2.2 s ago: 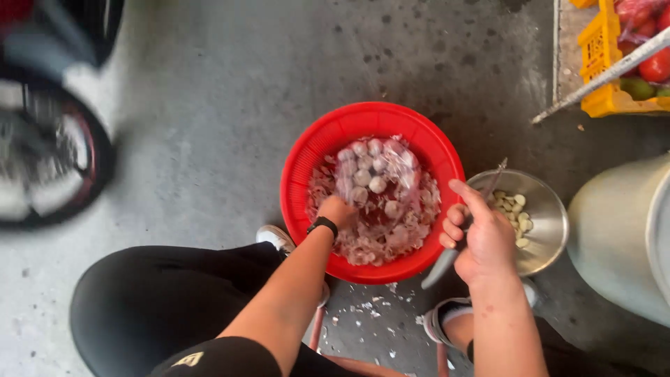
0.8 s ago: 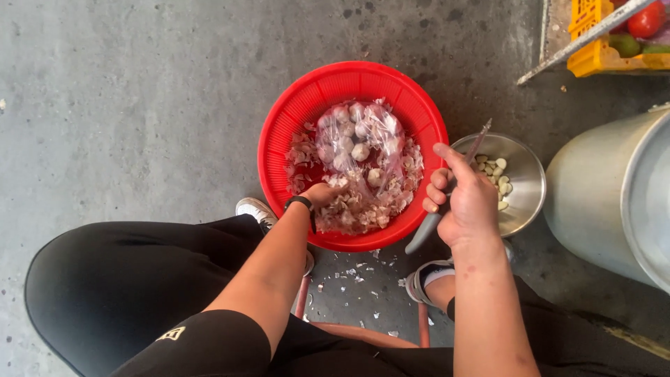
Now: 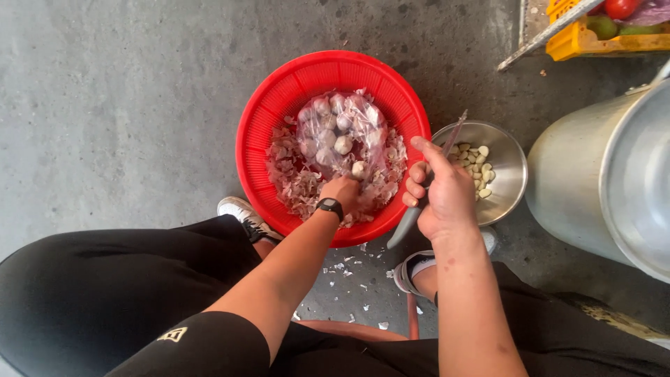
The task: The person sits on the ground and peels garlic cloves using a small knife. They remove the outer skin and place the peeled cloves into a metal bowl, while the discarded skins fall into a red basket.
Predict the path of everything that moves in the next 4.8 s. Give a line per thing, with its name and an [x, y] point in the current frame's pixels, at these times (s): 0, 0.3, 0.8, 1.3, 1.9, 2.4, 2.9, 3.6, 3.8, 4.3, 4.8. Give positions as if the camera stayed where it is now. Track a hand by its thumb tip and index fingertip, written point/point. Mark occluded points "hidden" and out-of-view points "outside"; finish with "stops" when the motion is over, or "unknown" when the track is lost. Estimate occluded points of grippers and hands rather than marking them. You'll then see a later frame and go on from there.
small knife with grey handle: [429, 178] [427, 180] [374, 223] [372, 241] [368, 242] [371, 226] [374, 225] [377, 232] [377, 229] [375, 227] [374, 233]
garlic clove: hidden hidden [351, 181] [346, 213] [333, 202] [343, 198] [345, 201] [343, 213] [340, 210] [343, 210] [347, 210]
left hand: [356, 190]/[355, 196] [356, 186]/[353, 187] [352, 193]/[356, 178] [343, 231]/[343, 203] [330, 199]/[336, 200] [322, 191]/[332, 193] [330, 206]/[332, 206] [330, 211]/[327, 217] [334, 209]/[329, 211] [331, 206]/[329, 202] [334, 205]/[332, 220]
right hand: [419, 138]/[419, 148] [415, 141]/[412, 150] [365, 176]/[350, 198] [351, 208]/[350, 207] [337, 210]/[343, 198] [352, 200]/[347, 192] [349, 201]/[349, 185] [349, 213]/[348, 192] [342, 211]/[346, 191] [337, 211]/[347, 182] [342, 221]/[336, 198]

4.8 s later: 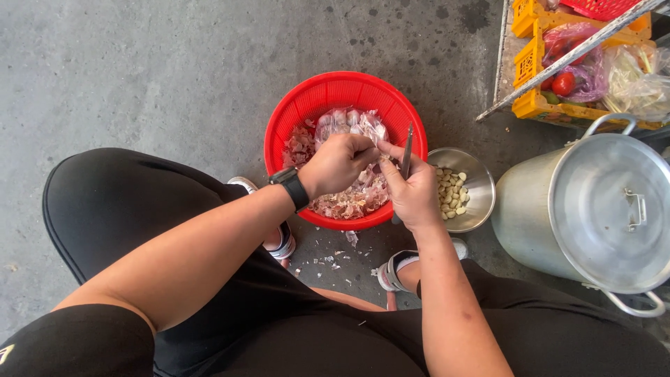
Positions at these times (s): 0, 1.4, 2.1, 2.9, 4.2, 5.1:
small knife with grey handle: [403, 175] [407, 178] [427, 208] [406, 178] [400, 184] [406, 176]
garlic clove: hidden hidden hidden [383, 155] [397, 150] [388, 154]
left hand: [375, 152]/[369, 165] [379, 141]/[374, 160] [373, 139]/[370, 156] [376, 158]/[364, 163] [394, 158]/[390, 156] [382, 156]/[377, 156]
right hand: [379, 163]/[379, 145] [397, 154]/[390, 135] [444, 159]/[437, 174] [392, 155]/[385, 153] [403, 150]/[394, 158] [387, 158]/[385, 150]

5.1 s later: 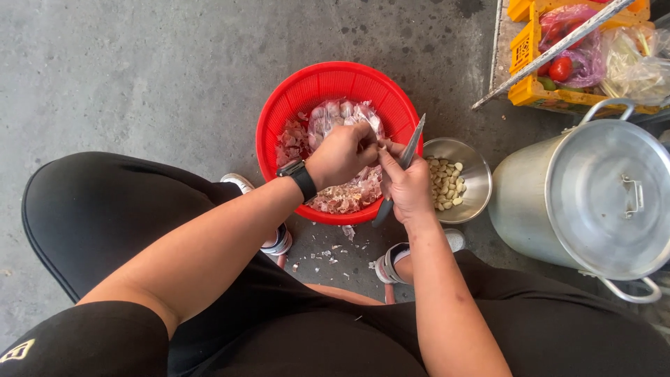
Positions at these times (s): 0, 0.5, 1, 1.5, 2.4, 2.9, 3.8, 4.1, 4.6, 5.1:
small knife with grey handle: [400, 171] [401, 174] [402, 177] [396, 183] [387, 171] [393, 176] [395, 182] stops
garlic clove: [381, 148] [390, 150] [394, 150] [387, 139] [372, 115] [363, 127] [365, 132] stops
left hand: [376, 151]/[370, 151] [357, 140]/[351, 140] [351, 151]/[349, 150] [358, 153]/[362, 148] [372, 105]/[371, 90] [370, 110]/[370, 101] [371, 115]/[371, 104] stops
right hand: [380, 152]/[378, 144] [391, 147]/[384, 143] [398, 146]/[394, 145] [401, 147]/[388, 150] [380, 155]/[380, 120] [379, 160]/[371, 129] [382, 161]/[373, 132] [382, 163]/[375, 130] stops

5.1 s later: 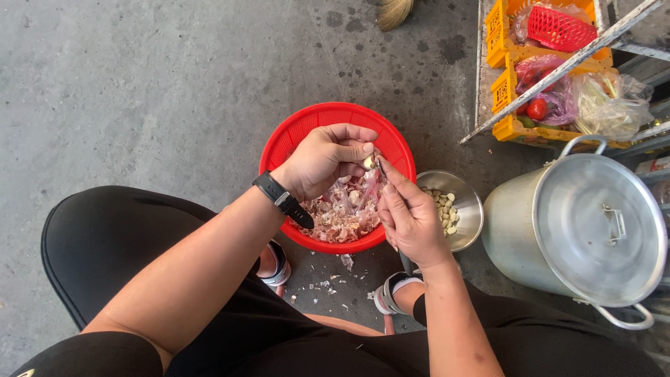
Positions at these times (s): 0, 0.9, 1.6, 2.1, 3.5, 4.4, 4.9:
small knife with grey handle: [395, 212] [397, 211] [401, 210] [399, 216] [399, 226] stops
left hand: [373, 149]/[373, 139] [376, 147]/[377, 136] [379, 163]/[385, 147] [376, 165]/[377, 144] [377, 166]/[380, 149] [380, 165]/[379, 155] [373, 160]/[375, 153]
right hand: [386, 190]/[378, 162] [391, 187]/[384, 162] [402, 182]/[401, 154] [383, 190]/[384, 159] [387, 184]/[382, 159] [389, 179]/[387, 159] [388, 182]/[391, 155]

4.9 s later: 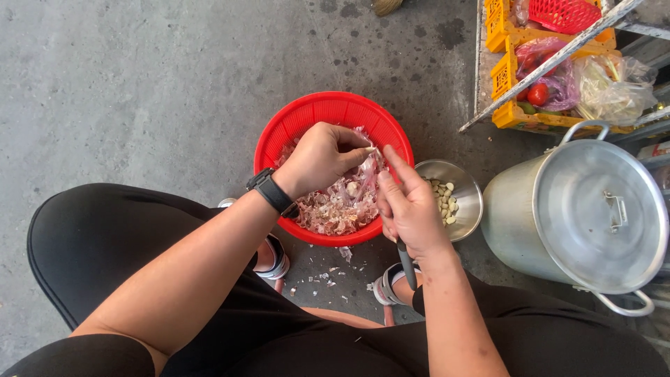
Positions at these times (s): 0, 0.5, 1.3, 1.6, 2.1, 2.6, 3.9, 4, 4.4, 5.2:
left hand: [368, 151]/[370, 144] [369, 150]/[373, 142] [372, 151]/[378, 138] [379, 154]/[387, 141] [374, 155]/[383, 143] [366, 152]/[379, 120] [369, 141]/[372, 135] [364, 135]/[369, 130] [365, 137]/[371, 127] [379, 154]/[378, 112]
right hand: [384, 174]/[387, 146] [385, 174]/[379, 153] [381, 176]/[377, 153] [385, 174]/[382, 151] [380, 179]/[378, 155] [381, 178]/[377, 153] [389, 171]/[385, 147] [391, 170]/[387, 147] [399, 168]/[397, 141] [382, 175]/[381, 147]

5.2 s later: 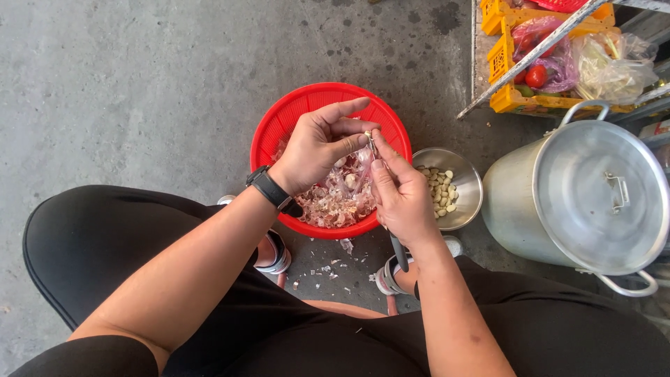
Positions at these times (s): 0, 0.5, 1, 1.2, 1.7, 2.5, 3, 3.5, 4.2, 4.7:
left hand: [372, 142]/[369, 100] [366, 130]/[370, 105] [354, 121]/[361, 116] [353, 118]/[361, 117] [357, 122]/[360, 130] [357, 124]/[359, 125] [362, 124]/[358, 124] [362, 125]/[363, 122] [360, 126]/[357, 125] [362, 135]/[358, 137]
right hand: [376, 164]/[373, 136] [385, 158]/[380, 132] [389, 156]/[384, 130] [381, 160]/[377, 138] [375, 161]/[372, 138] [372, 165]/[369, 139] [369, 167]/[365, 142] [381, 159]/[376, 133] [371, 164]/[368, 141] [392, 163]/[390, 154]

